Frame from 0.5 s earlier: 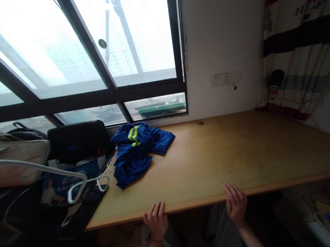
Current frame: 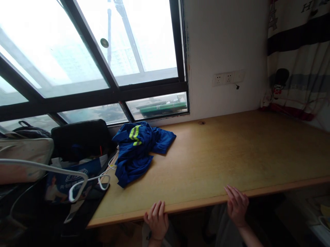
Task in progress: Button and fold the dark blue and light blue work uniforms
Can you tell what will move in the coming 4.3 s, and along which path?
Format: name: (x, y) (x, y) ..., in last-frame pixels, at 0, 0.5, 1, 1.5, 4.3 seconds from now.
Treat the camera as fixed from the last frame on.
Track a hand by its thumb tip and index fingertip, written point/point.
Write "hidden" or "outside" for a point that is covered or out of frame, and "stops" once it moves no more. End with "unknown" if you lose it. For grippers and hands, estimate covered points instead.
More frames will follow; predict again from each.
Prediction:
dark blue work jacket with reflective stripes: (139, 149) (139, 149) (139, 149) (139, 149) (233, 177)
left hand: (164, 211)/(165, 203) (164, 212)/(164, 203) (165, 215)/(164, 205) (155, 164)/(151, 160) unknown
right hand: (228, 200)/(226, 189) (228, 200)/(226, 189) (228, 200)/(226, 189) (228, 200)/(226, 190) (240, 166)/(240, 162)

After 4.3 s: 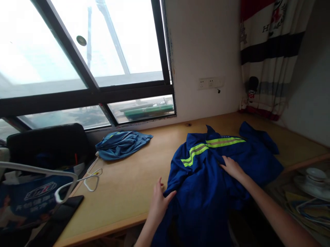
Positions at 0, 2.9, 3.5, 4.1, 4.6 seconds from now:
dark blue work jacket with reflective stripes: (214, 175) (192, 185) (190, 183) (189, 176) (188, 177)
right hand: (221, 164)/(221, 160) (207, 241)/(194, 223) (209, 133)/(207, 135) (202, 135)/(201, 134) (199, 138)/(198, 127)

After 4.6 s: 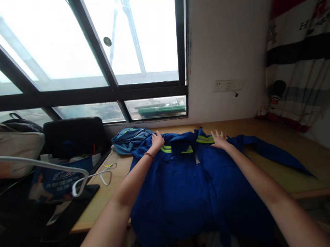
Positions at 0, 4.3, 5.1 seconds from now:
dark blue work jacket with reflective stripes: (199, 184) (198, 177) (197, 177)
right hand: (212, 143)/(212, 132) (204, 145)/(202, 144) (195, 153)/(195, 152)

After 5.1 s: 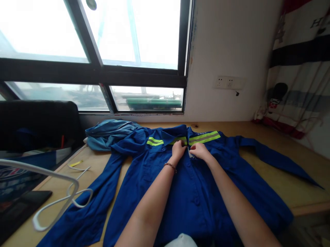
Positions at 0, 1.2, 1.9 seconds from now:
right hand: (191, 154)/(190, 153) (189, 145)/(187, 144) (188, 147)/(187, 147)

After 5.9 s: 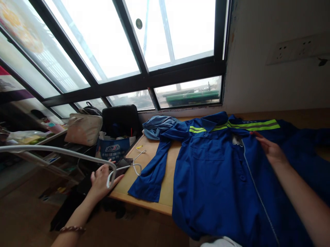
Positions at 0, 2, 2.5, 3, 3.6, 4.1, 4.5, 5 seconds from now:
right hand: (257, 140)/(256, 133) (244, 144)/(243, 138) (244, 145)/(243, 139) (244, 145)/(243, 139) (244, 145)/(243, 139) (243, 144)/(242, 138) (250, 132)/(248, 126) (242, 145)/(242, 140)

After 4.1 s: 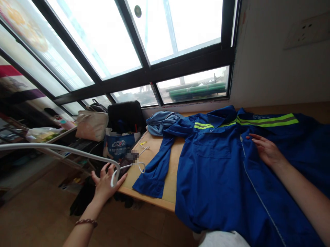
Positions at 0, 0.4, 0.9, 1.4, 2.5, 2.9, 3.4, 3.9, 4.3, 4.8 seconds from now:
dark blue work jacket with reflective stripes: (240, 172) (242, 171) (241, 171) (241, 171) (241, 174) (245, 174) (246, 174) (249, 177) stops
right hand: (252, 141)/(251, 135) (261, 128)/(259, 121) (251, 143)/(251, 137) (262, 118)/(260, 111) (252, 138)/(252, 133) (257, 142)/(257, 137) (254, 140)/(256, 135) (260, 137)/(260, 132) (247, 144)/(249, 141) (255, 140)/(252, 137)

